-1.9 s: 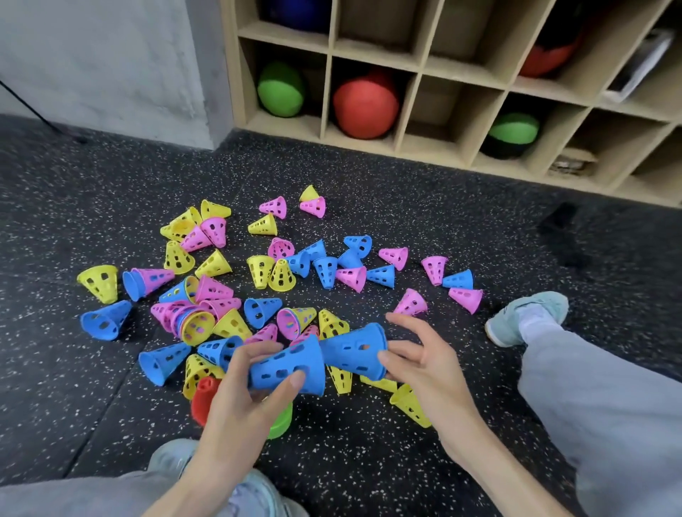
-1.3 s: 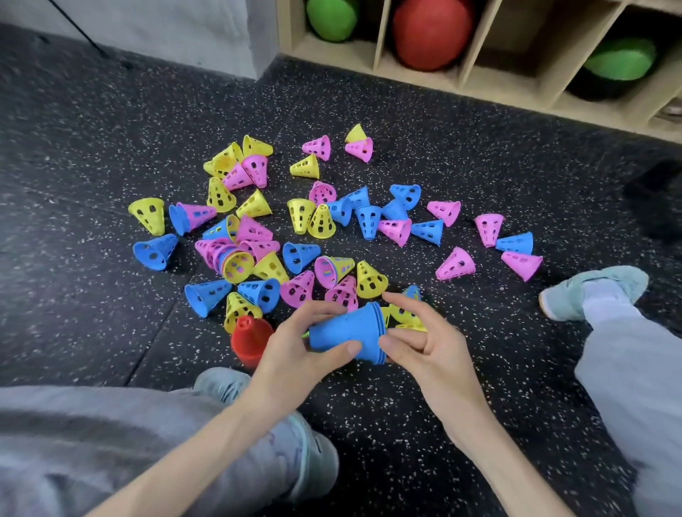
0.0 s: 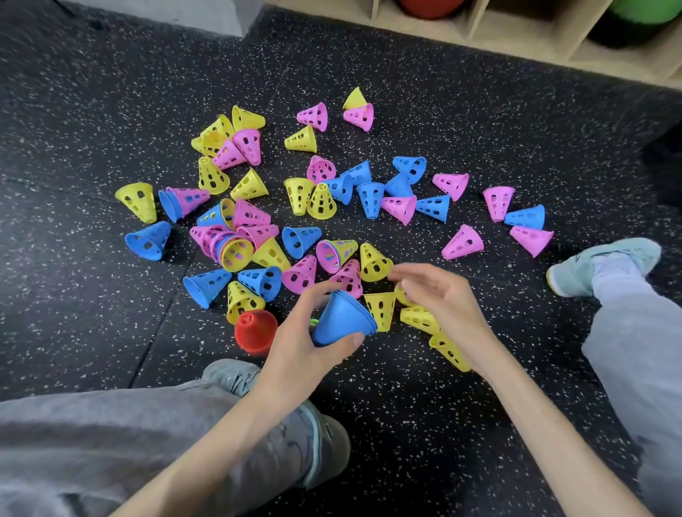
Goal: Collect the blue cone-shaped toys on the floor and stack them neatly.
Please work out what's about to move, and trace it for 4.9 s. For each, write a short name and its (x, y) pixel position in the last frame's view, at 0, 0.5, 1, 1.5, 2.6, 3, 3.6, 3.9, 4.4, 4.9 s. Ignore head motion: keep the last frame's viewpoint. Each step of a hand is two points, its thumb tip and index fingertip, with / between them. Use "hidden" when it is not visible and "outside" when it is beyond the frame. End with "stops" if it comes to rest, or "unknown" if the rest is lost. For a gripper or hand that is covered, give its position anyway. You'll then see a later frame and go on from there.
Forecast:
stack of blue cones: (344, 321) (344, 322) (348, 324) (357, 325) (302, 310) (301, 308) (292, 313) (291, 313) (284, 313) (289, 294)
blue perforated cone: (206, 287) (206, 287) (206, 287) (206, 287) (206, 287) (206, 287) (210, 290) (198, 280) (239, 251) (263, 276)
left hand: (361, 337)/(346, 289) (359, 339)/(345, 292) (361, 342)/(349, 295) (373, 345)/(360, 293) (306, 330)/(292, 276) (207, 267)/(202, 253) (211, 294)/(195, 282) (203, 277)/(178, 274) (222, 264)/(211, 251) (286, 315)/(245, 266)
right hand: (402, 284)/(390, 269) (414, 284)/(409, 285) (407, 302)/(422, 281) (400, 312)/(402, 273) (316, 328)/(323, 293) (318, 314)/(323, 295) (308, 321)/(314, 300) (308, 320)/(312, 300) (299, 323)/(309, 300) (300, 312)/(308, 287)

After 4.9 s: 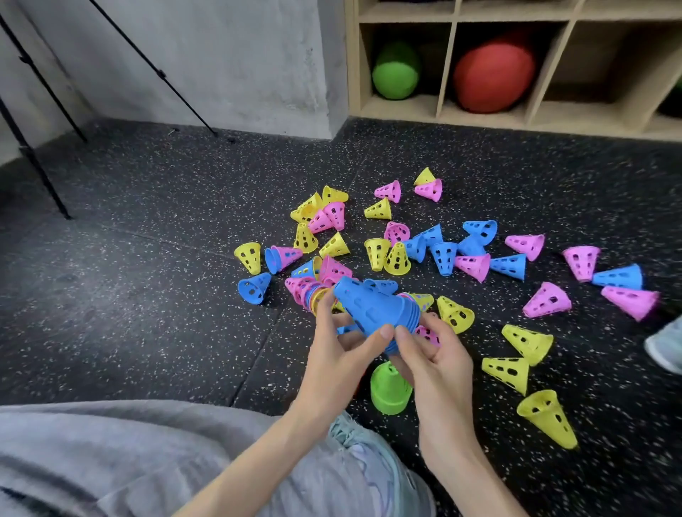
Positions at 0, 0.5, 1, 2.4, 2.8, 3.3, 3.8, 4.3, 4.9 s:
stack of blue cones: (388, 316) (392, 314) (447, 321) (402, 328) (384, 331) (362, 316) (345, 313) (341, 315) (363, 308)
left hand: (385, 335)/(350, 293) (384, 329)/(363, 287) (342, 314)/(340, 300) (386, 341)/(390, 309) (385, 351)/(368, 318) (381, 340)/(364, 289) (362, 329)/(343, 291) (356, 331)/(338, 295) (384, 325)/(352, 278)
right hand: (400, 329)/(405, 309) (406, 327)/(415, 309) (459, 335)/(472, 319) (429, 339)/(430, 316) (401, 341)/(404, 320) (379, 317)/(367, 301) (388, 295)/(367, 286) (377, 267)/(379, 269) (383, 281)/(381, 283)

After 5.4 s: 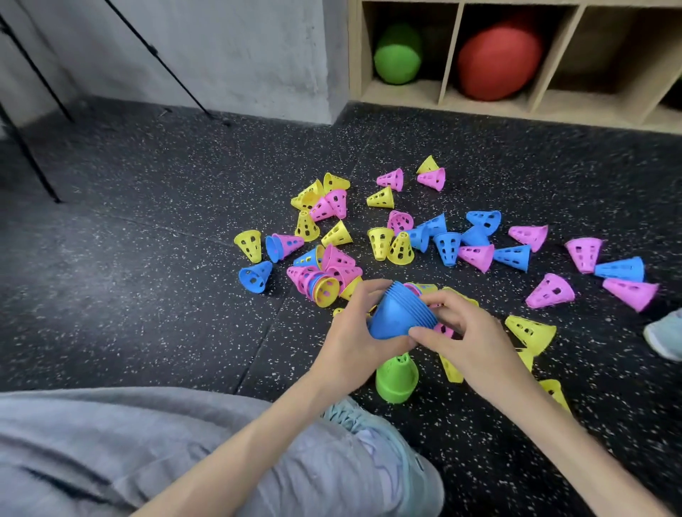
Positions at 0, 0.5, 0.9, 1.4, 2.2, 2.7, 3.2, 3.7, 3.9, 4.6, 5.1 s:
stack of blue cones: (401, 313) (401, 312) (410, 315) (393, 305) (410, 287) (404, 290) (373, 316) (366, 317) (370, 308) (404, 306) (396, 294)
blue perforated cone: (255, 277) (255, 277) (255, 277) (258, 277) (344, 323) (361, 330) hidden hidden hidden hidden hidden
left hand: (413, 341)/(392, 287) (328, 269)/(322, 257) (272, 296)/(264, 277) (266, 290)/(255, 279) (348, 300)/(356, 301) (367, 300)/(370, 304) (380, 303)/(365, 277) (357, 298)/(356, 282) (324, 273)/(327, 266) (287, 260)/(285, 251) (263, 252)/(273, 244)
right hand: (409, 333)/(411, 310) (413, 322)/(416, 299) (421, 328)/(423, 307) (404, 317)/(408, 300) (421, 296)/(426, 276) (414, 302)/(418, 283) (389, 322)/(391, 305) (376, 334)/(381, 307) (380, 324)/(386, 298) (408, 337)/(417, 295) (403, 320)/(413, 291)

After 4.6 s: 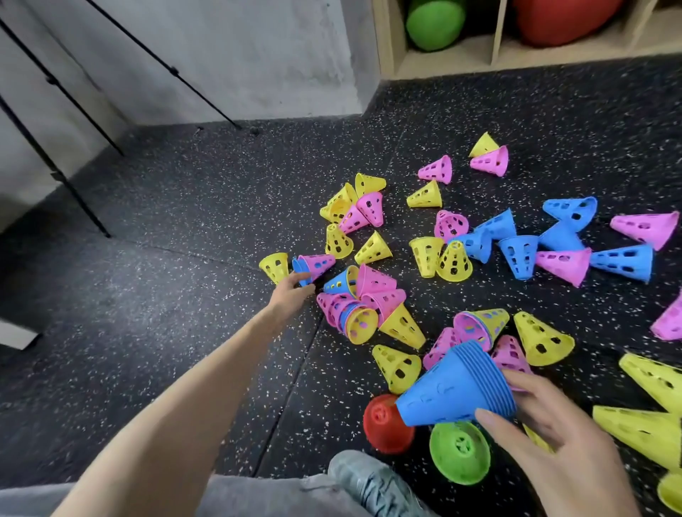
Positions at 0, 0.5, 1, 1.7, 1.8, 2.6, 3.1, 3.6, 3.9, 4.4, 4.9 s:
stack of blue cones: (458, 388) (444, 380) (511, 396) (444, 453) (444, 453) (467, 446) (479, 388) (469, 386) (474, 388) (462, 401) (509, 404)
blue perforated cone: (302, 271) (300, 294) (366, 432) hidden hidden hidden hidden hidden hidden hidden hidden
blue perforated cone: (340, 282) (340, 282) (340, 282) (340, 282) (340, 282) (340, 282) (342, 280) (351, 286) (345, 282) (334, 321) (425, 427)
yellow perforated cone: (353, 280) (353, 280) (353, 280) (353, 280) (353, 280) (353, 280) (353, 281) (358, 286) (353, 279) (345, 344) (345, 344)
left hand: (313, 289)/(311, 277) (280, 289)/(291, 277) (364, 377)/(384, 384) (435, 441)/(420, 392) (434, 443)/(412, 381) (357, 324)/(356, 308) (349, 283)/(337, 263) (368, 303)/(347, 281) (366, 295)/(335, 273) (331, 340)/(331, 296) (443, 467)/(414, 377)
right hand: (468, 434)/(479, 379) (458, 420)/(471, 380) (537, 440)/(566, 391) (470, 481)/(480, 458) (470, 480)/(477, 456) (473, 479)/(494, 431) (477, 429)/(504, 372) (480, 419)/(492, 382) (485, 422)/(501, 384) (480, 440)/(493, 389) (518, 442)/(540, 389)

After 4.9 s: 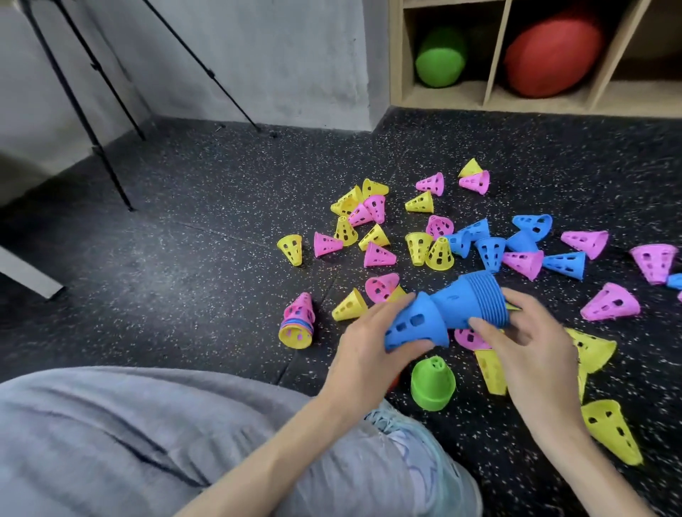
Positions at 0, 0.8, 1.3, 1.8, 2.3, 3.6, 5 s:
stack of blue cones: (469, 302) (411, 321) (411, 316) (416, 314) (420, 318) (451, 318) (491, 353)
blue perforated cone: (296, 326) (300, 328) (302, 328) (306, 330) (315, 329) (403, 317) hidden
pink perforated cone: (296, 330) hidden hidden hidden (317, 349) hidden (339, 364)
left hand: (427, 343)/(412, 293) (335, 293)/(337, 284) (288, 322)/(292, 321) (302, 330)/(296, 340) (318, 345)/(309, 316) (411, 322)/(381, 302) (464, 354)/(469, 328)
right hand: (472, 322)/(487, 292) (419, 337)/(436, 309) (420, 333)/(434, 310) (424, 330)/(437, 304) (428, 335)/(443, 307) (448, 332)/(465, 308) (510, 373)/(505, 357)

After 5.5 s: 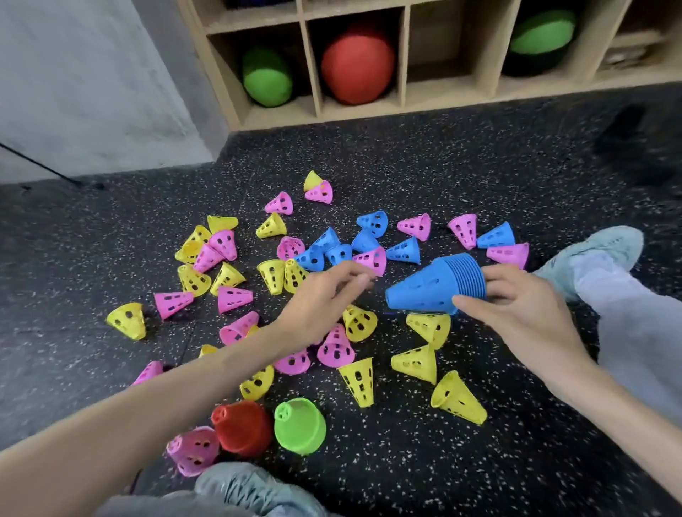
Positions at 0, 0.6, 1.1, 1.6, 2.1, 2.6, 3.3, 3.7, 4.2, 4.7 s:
stack of blue cones: (438, 286) (474, 274) (464, 268) (496, 275) (451, 298) (429, 294) (333, 273) (316, 278) (353, 293) (439, 302)
blue perforated cone: (339, 255) (342, 259) (353, 271) (408, 322) (401, 322) hidden hidden hidden hidden hidden
blue perforated cone: (404, 252) (404, 252) (404, 252) (404, 252) (404, 252) (404, 252) (402, 251) (397, 235) (380, 260) hidden
left hand: (365, 276)/(373, 277) (342, 262)/(330, 243) (347, 265)/(340, 271) (428, 307)/(422, 314) (440, 308)/(441, 301) (446, 303)/(468, 254) (344, 282)/(348, 245) (327, 286)/(331, 252) (369, 303)/(359, 258) (454, 316)/(467, 256)
right hand: (449, 302)/(460, 280) (486, 292)/(493, 261) (477, 286)/(482, 254) (508, 295)/(524, 263) (458, 321)/(470, 286) (457, 313)/(458, 279) (416, 254)/(405, 242) (409, 232)/(403, 221) (391, 260)/(381, 242) (488, 287)/(471, 272)

